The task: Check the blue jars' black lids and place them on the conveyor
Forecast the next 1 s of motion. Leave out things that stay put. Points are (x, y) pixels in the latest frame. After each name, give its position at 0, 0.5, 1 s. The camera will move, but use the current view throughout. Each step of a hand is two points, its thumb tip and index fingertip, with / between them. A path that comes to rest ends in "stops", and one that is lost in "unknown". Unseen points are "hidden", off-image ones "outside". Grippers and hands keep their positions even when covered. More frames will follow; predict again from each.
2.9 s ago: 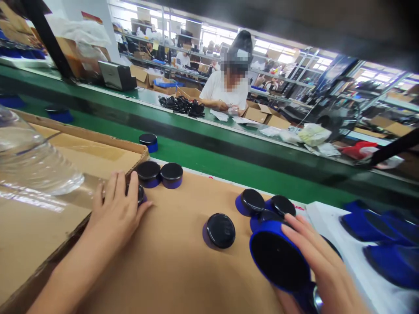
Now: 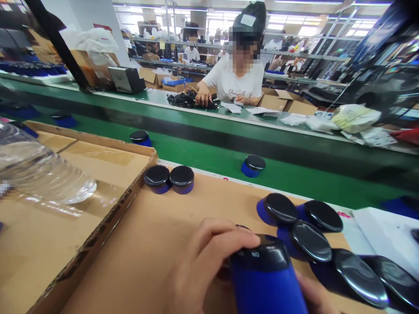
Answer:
blue jar with black lid: (263, 277) (328, 268) (411, 257)
blue jar with black lid: (182, 180) (182, 180) (206, 205)
left hand: (267, 308)/(270, 249) (202, 211)/(209, 175) (206, 201)/(205, 180)

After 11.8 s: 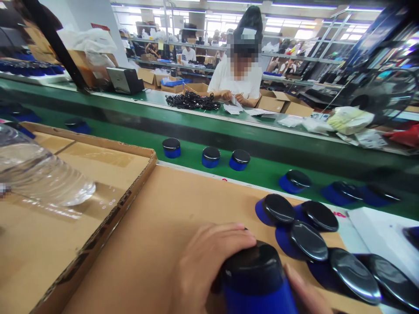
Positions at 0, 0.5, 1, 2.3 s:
blue jar with black lid: (257, 279) (257, 276) (258, 255) (253, 158)
left hand: (254, 288)/(261, 246) (245, 270)/(250, 226) unknown

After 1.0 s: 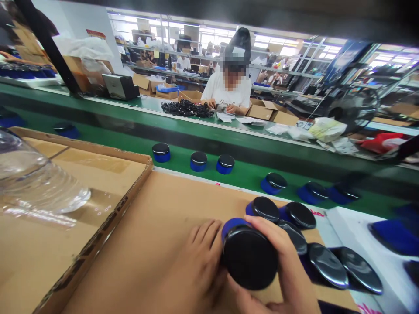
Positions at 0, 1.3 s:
blue jar with black lid: (247, 253) (244, 164)
blue jar with black lid: (274, 183) (283, 180)
right hand: (241, 262)/(253, 223) (278, 182)/(285, 177)

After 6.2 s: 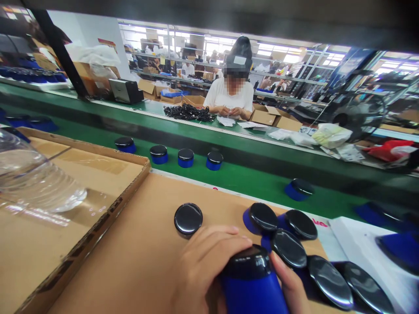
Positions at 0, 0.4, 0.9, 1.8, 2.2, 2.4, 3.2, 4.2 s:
blue jar with black lid: (253, 279) (239, 294) (237, 278) (243, 262) (247, 252) (249, 248) (205, 255) (219, 161)
blue jar with black lid: (299, 189) (299, 189) (299, 189) (299, 189) (299, 189) (299, 189) (299, 189) (258, 176)
left hand: (275, 307)/(263, 245) outside/(258, 252) (198, 211)/(209, 225) (193, 206)/(196, 231) (186, 207)/(197, 201) (207, 223)/(202, 204) (179, 196)/(188, 218) (196, 215)/(203, 201)

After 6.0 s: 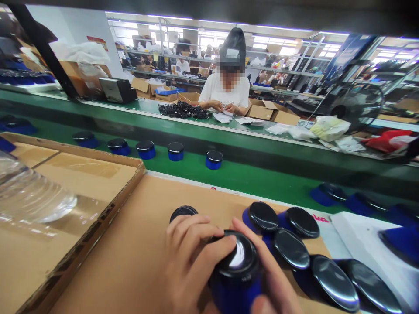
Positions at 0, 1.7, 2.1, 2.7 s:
blue jar with black lid: (236, 270) (243, 268) (245, 269) (247, 273)
left hand: (215, 277)/(237, 248) (228, 300)/(237, 229) (225, 279)/(240, 231) outside/(237, 222)

